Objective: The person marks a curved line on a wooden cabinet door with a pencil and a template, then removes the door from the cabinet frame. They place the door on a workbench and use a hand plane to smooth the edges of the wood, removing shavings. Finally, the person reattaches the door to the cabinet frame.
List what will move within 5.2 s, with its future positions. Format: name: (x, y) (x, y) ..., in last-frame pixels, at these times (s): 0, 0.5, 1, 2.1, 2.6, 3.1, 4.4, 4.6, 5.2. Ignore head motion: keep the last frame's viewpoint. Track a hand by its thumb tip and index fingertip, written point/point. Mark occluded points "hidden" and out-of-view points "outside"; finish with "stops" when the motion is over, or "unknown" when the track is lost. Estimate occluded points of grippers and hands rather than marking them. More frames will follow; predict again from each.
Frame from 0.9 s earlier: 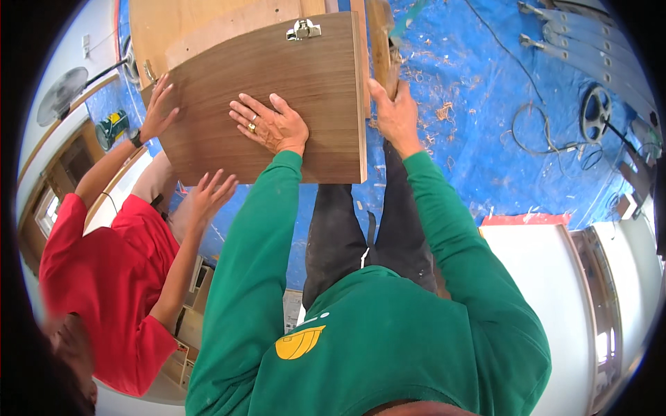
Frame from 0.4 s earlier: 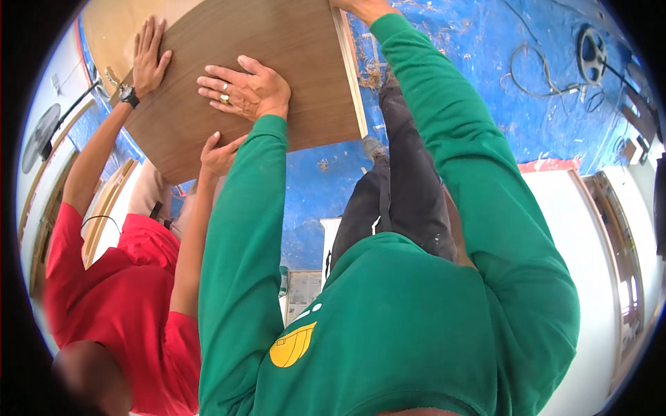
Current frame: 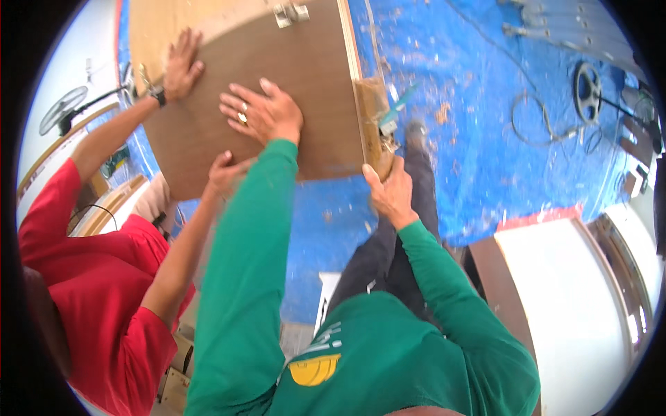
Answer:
wooden hand plane with teal blade: (377, 125) outside outside stops
left hand: (265, 83)/(230, 88) (271, 92)/(237, 92) (268, 97)/(236, 95) outside outside unknown
right hand: (363, 161)/(388, 154) outside (267, 1)/outside outside/(548, 0) unknown

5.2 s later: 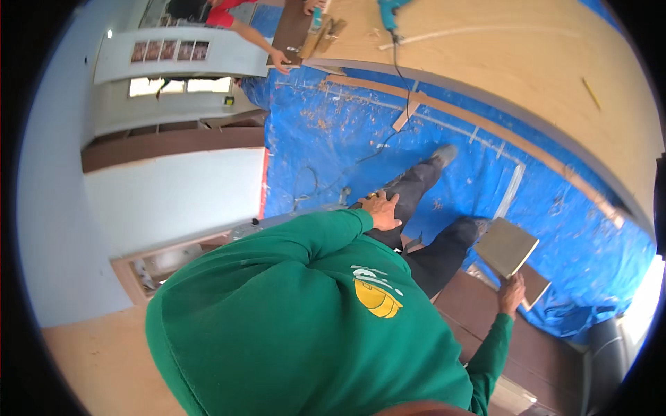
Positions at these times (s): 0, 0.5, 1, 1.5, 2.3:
small plywood stool: (512, 260) (445, 174) (247, 100) (232, 137) (225, 109)
left hand: (398, 225)/(393, 196) (383, 198)/(388, 178) (258, 148)/(259, 134) (253, 146)/(251, 142) (219, 115)/(223, 116)
right hand: (503, 279)/(512, 273) (383, 208)/(402, 194) (223, 130)/(229, 117) (207, 146)/(208, 141) (218, 100)/(225, 99)

